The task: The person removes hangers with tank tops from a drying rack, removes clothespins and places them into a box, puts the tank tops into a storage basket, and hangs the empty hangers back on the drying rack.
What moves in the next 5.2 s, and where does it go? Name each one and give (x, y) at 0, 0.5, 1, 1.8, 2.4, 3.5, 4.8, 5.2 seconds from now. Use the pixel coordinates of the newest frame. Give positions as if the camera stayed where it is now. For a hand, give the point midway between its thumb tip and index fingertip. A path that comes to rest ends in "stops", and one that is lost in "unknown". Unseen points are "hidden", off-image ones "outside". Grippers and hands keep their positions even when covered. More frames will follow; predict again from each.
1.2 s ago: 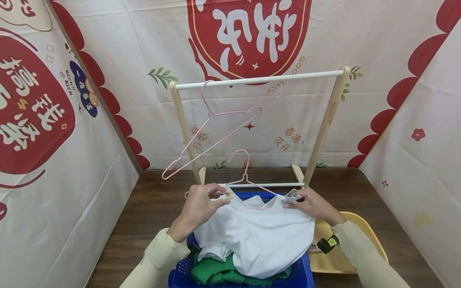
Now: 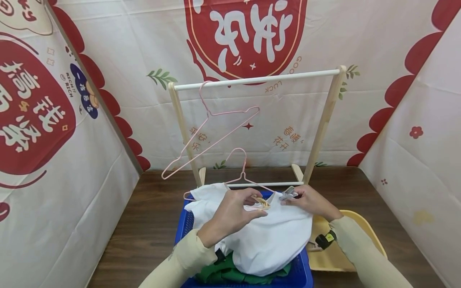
white tank top: (256, 232) (255, 234) (248, 226) (246, 223) stops
yellow clothespin: (262, 203) (276, 209) (290, 216) (302, 224) (304, 232) (308, 238) (311, 235) hidden
left hand: (272, 206) (287, 211) (301, 219) (313, 228) (315, 237) (317, 240) (318, 236) (316, 235)

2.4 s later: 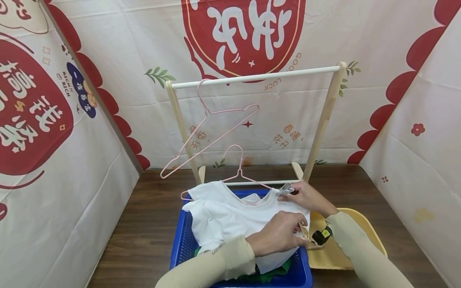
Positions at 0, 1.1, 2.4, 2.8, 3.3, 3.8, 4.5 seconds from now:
white tank top: (246, 222) (246, 222) (246, 222) (246, 222) (246, 223) (252, 234) (251, 228)
left hand: (314, 236) (317, 239) (318, 235) (316, 234) (301, 224) (278, 210) (237, 193)

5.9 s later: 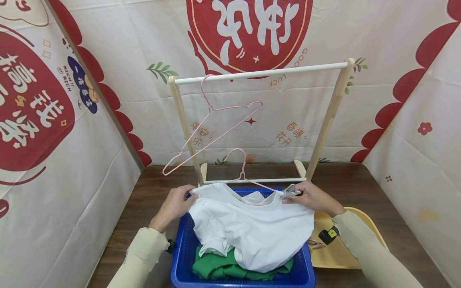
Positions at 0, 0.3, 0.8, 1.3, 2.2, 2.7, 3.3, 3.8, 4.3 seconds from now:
left hand: (204, 193) (205, 195) (203, 197) (203, 200) stops
right hand: (294, 203) (293, 202) (292, 201) (292, 202) (292, 197) (290, 194) stops

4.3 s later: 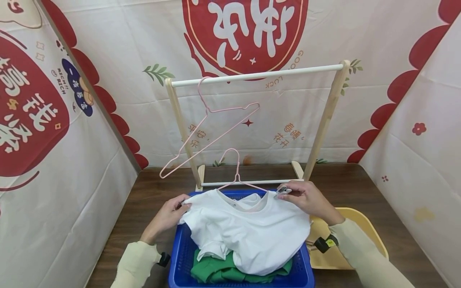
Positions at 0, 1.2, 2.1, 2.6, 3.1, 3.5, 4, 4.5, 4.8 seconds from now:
gray clothespin: (284, 190) (286, 189) (303, 188) (317, 188) (326, 191) (334, 194) (338, 201) (340, 206) (341, 209)
right hand: (287, 195) (291, 192) (307, 194) (320, 195) (328, 196) (336, 198) (341, 204) (342, 210) (342, 212)

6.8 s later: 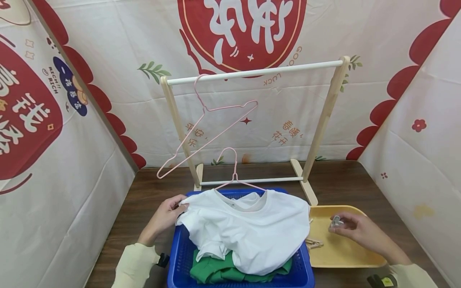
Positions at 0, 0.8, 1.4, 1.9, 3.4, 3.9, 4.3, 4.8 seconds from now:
gray clothespin: (336, 222) (332, 225) (327, 234) (324, 231) stops
right hand: (338, 226) (338, 228) (339, 229) (336, 222) (303, 194) (279, 186) (268, 187) (263, 193)

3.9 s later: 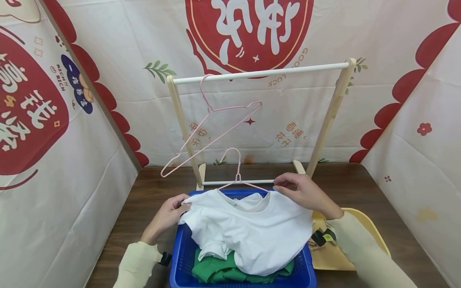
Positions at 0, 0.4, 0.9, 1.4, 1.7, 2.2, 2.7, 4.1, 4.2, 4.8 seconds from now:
pink wire hanger: (238, 181) (238, 181) (238, 181) (238, 181) (239, 181) (241, 183) (249, 185) (267, 171) (268, 171) (273, 169)
right hand: (283, 187) (271, 188) (267, 194) (266, 194) (266, 195) (269, 195) (278, 195) (297, 185) (298, 185) (303, 181)

